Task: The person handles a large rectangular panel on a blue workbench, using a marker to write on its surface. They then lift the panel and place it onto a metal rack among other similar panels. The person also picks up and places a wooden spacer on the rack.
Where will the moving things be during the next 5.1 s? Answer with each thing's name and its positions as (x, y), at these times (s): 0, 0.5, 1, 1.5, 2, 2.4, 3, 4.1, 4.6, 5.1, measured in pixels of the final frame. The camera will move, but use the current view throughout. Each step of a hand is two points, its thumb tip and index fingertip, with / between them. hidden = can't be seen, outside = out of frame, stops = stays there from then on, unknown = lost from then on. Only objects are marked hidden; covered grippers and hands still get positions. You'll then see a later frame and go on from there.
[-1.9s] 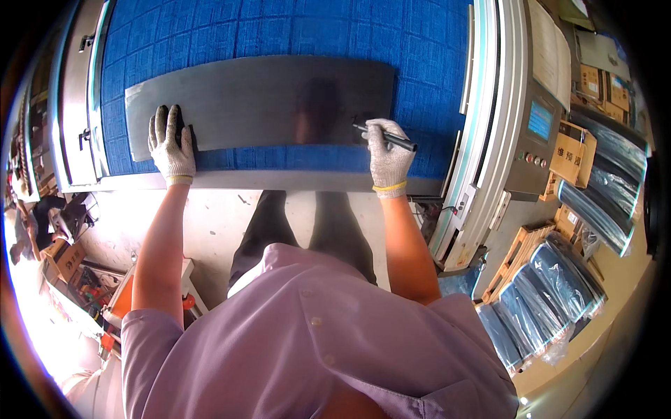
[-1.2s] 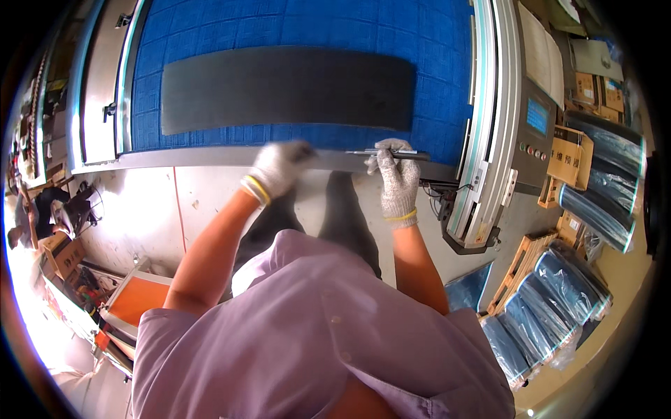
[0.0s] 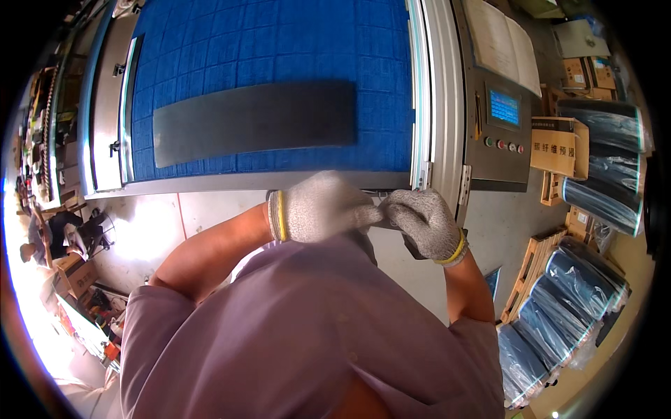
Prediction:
black marker pen: (382, 209) (426, 181) (498, 132) stops
short dark rectangular panel stack: (257, 118) (257, 118) (257, 118) (257, 118) (251, 121) (255, 120) (257, 122) (271, 120) stops
left hand: (374, 215)/(359, 219) (341, 175)/(333, 170) (269, 164)/(261, 164) (271, 166)/(263, 166) (228, 155)/(221, 148) (223, 156)/(209, 135) (204, 163)/(211, 176) (325, 152)/(349, 139) (329, 155)/(350, 143) (330, 156)/(350, 144)
right hand: (392, 207)/(383, 204) (451, 183)/(444, 180) (501, 141)/(501, 134) (495, 106)/(500, 101) (338, 119)/(353, 110) (341, 118)/(357, 114) (338, 109)/(344, 110) (359, 132)/(359, 129) (360, 129)/(358, 136) (356, 131)/(357, 129)

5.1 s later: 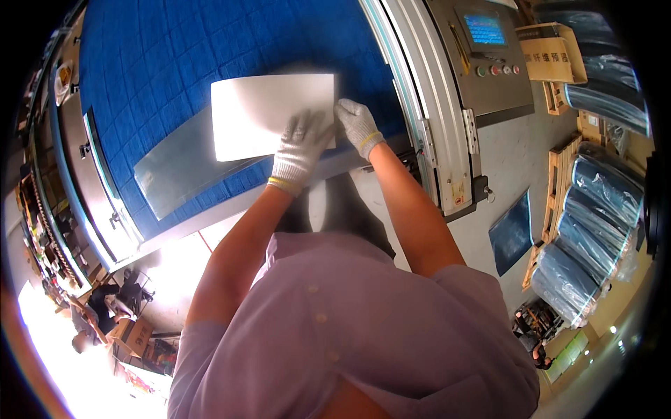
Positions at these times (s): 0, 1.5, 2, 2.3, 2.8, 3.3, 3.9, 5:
short dark rectangular panel stack: (243, 128) (225, 144) (224, 150) (223, 150) (229, 164) (222, 166) (224, 136) (211, 133)
left hand: (317, 145)/(333, 125) (280, 209)/(282, 192) (266, 178)/(278, 165) (264, 175)/(273, 174) (205, 178)/(199, 164) (204, 176)/(200, 166) (147, 166)/(135, 163) (138, 182)/(128, 166)
right hand: (335, 108)/(335, 106) (288, 80)/(279, 66) (281, 101)/(290, 84) (285, 116)/(287, 109) (310, 130)/(294, 111) (299, 135)/(302, 96) (326, 112)/(319, 106) (324, 87)/(319, 63)

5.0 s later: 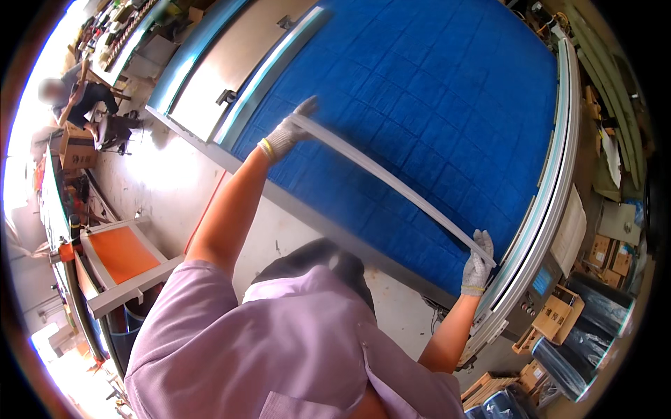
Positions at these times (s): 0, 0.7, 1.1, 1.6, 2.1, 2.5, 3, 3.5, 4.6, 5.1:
short dark rectangular panel stack: (396, 183) (384, 170) (256, 191) (243, 54) (265, 62) (248, 65) (241, 66) (245, 55) stops
long blue glossy panel stack: (191, 52) (191, 52) (191, 52) (191, 52) (191, 52) (191, 52) (197, 41) (210, 16) (281, 40) outside
left hand: (321, 130)/(317, 101) (281, 119)/(285, 107) (160, 166)/(152, 155) (146, 232)/(148, 229) (125, 140)/(130, 136) (167, 97)/(174, 91) (176, 92)/(184, 93) (173, 84)/(178, 87) outside outside
right hand: (476, 249)/(485, 234) (468, 252)/(472, 230) (351, 239)/(356, 237) (216, 122)/(219, 112) (229, 113)/(234, 112) (207, 115)/(217, 115) (199, 114)/(211, 117) (176, 125)/(182, 131) (181, 167)/(179, 174) (248, 4)/(262, 2)

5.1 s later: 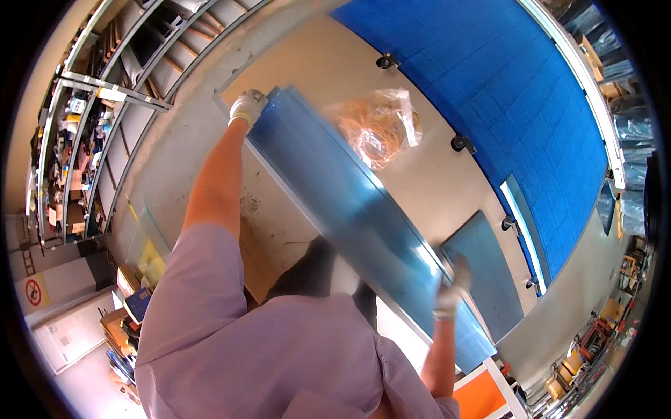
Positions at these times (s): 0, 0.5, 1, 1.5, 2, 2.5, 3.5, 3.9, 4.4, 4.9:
long blue glossy panel stack: (367, 215) (372, 229) (405, 276) (395, 246) (371, 218) (355, 207) (395, 265) (439, 302) (444, 306) (441, 313)
clear bag of rubber bands: (375, 128) (375, 128) (375, 128) (375, 128) (371, 97) (345, 67) stops
left hand: (266, 101)/(259, 93) (272, 104)/(263, 94) (250, 80)/(245, 82) (269, 91)/(263, 90) (351, 120)/(371, 96) (288, 178)/(275, 175) (293, 173)/(300, 176) (368, 208)/(379, 186) (415, 247)/(421, 240) (414, 251)/(419, 244)
right hand: (440, 270)/(457, 252) (394, 217)/(411, 195) (474, 354)/(474, 362) (487, 348)/(483, 349) (404, 218)/(411, 204) (358, 170)/(366, 152) (395, 212)/(398, 204) (468, 362)/(456, 365) (466, 356)/(456, 358) (457, 364)/(454, 362)

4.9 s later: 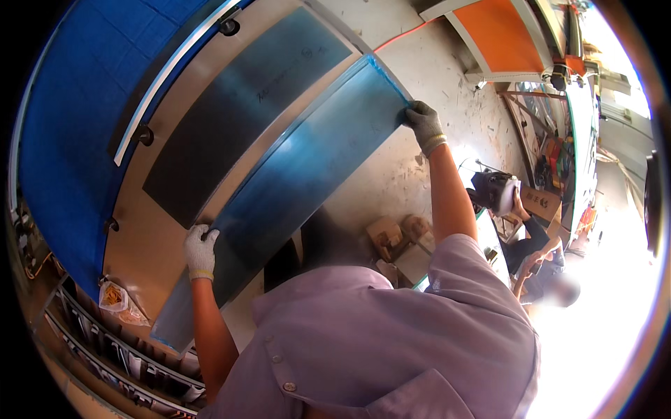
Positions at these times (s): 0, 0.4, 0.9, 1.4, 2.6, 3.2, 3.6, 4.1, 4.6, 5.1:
long blue glossy panel stack: (281, 189) (282, 191) (279, 192) (270, 201) (200, 293) (185, 383) (177, 377) (173, 374) (166, 386) (163, 388)
left hand: (215, 234)/(208, 230) (217, 235)/(209, 231) (215, 232)/(209, 231) (218, 225)/(214, 221) (201, 324)/(200, 321) (199, 396)/(196, 392) (200, 388)/(200, 386) (197, 386)/(197, 384) (183, 394)/(183, 392) (170, 397)/(171, 395)
right hand: (408, 103)/(404, 106) (404, 102)/(401, 106) (400, 105)/(402, 96) (392, 93)/(400, 93) (294, 111)/(279, 88) (149, 319)/(135, 282) (126, 332)/(113, 301) (120, 334)/(109, 317) (131, 365)/(121, 349) (145, 369)/(135, 355)

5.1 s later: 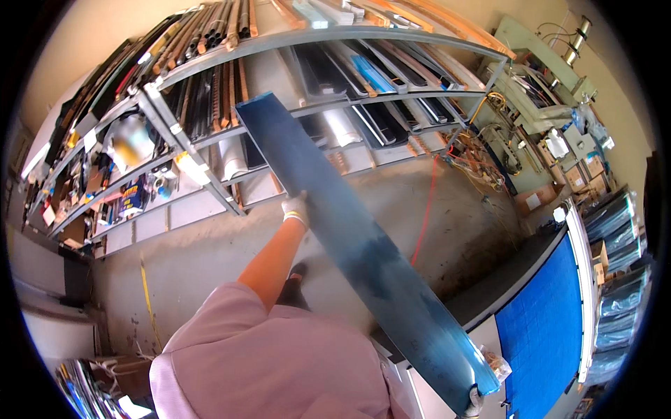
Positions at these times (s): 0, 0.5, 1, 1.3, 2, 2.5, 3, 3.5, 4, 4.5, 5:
long blue glossy panel stack: (362, 251) (330, 180) (296, 137) (281, 123) (256, 109) (266, 99) stops
wooden spacer strip: (348, 71) (348, 71) (348, 71) (348, 71) (348, 71) (348, 71) (367, 76) (358, 90) (359, 91) (361, 91) (366, 88)
left hand: (305, 190)/(302, 187) (284, 127)/(286, 132) (297, 167)/(301, 169) (284, 166)/(286, 167) (248, 128)/(247, 130) (323, 82)/(321, 78) (356, 84)/(354, 83) (358, 86)/(343, 77) (359, 84)/(348, 69) (360, 84)/(352, 69) (365, 82)/(360, 68)
right hand: (472, 386)/(479, 375) (422, 319)/(432, 310) (337, 217)/(336, 217) (312, 191)/(309, 195) (386, 326)/(390, 328) (400, 169)/(401, 172) (363, 105)/(365, 100) (365, 101)/(370, 101) (401, 88)/(410, 86) (404, 92)/(411, 83) (406, 90)/(413, 82)

